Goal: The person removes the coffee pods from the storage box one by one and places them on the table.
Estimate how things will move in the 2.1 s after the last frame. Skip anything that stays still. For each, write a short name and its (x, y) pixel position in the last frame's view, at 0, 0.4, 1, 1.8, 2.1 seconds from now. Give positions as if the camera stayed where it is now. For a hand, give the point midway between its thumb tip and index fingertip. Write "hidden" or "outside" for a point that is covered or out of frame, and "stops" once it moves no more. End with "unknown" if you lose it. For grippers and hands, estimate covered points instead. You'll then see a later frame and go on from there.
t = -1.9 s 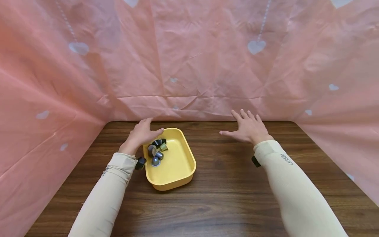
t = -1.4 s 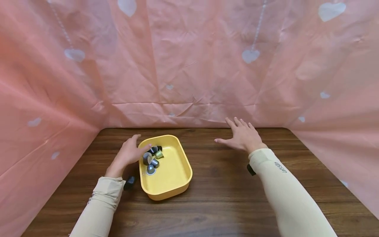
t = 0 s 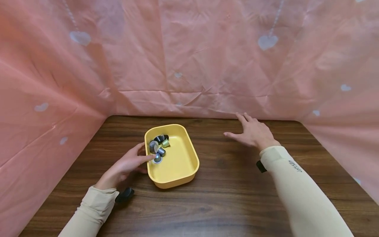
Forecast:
right hand: (234, 122) (231, 123) (226, 121) (208, 125) (203, 125)

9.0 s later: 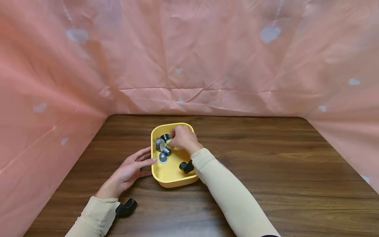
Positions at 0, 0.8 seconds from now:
green coffee pod: (169, 142) (180, 129)
right hand: (175, 142) (184, 130)

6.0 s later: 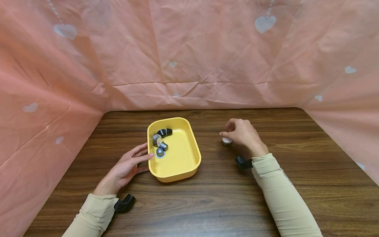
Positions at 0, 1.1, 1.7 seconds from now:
right hand: (227, 131) (223, 116) (216, 117)

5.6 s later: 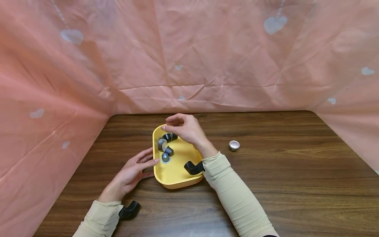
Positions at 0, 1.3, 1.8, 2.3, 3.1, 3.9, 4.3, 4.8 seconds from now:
right hand: (168, 125) (170, 140) (170, 143) (168, 148) (169, 153) (169, 152) (168, 150) (168, 147)

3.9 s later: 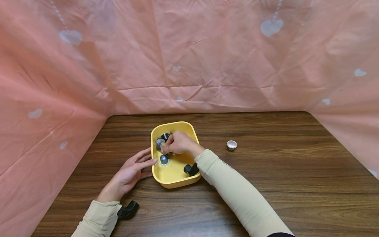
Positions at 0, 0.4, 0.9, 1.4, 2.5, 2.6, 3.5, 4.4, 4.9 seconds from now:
dark purple-gray coffee pod: (168, 153) (168, 152) (167, 149) (167, 147) (166, 143) (166, 142) (162, 135) (173, 135) (182, 134)
right hand: (168, 152) (167, 150) (167, 147) (166, 147) (169, 146) (169, 146) (167, 136) (179, 136) (188, 135)

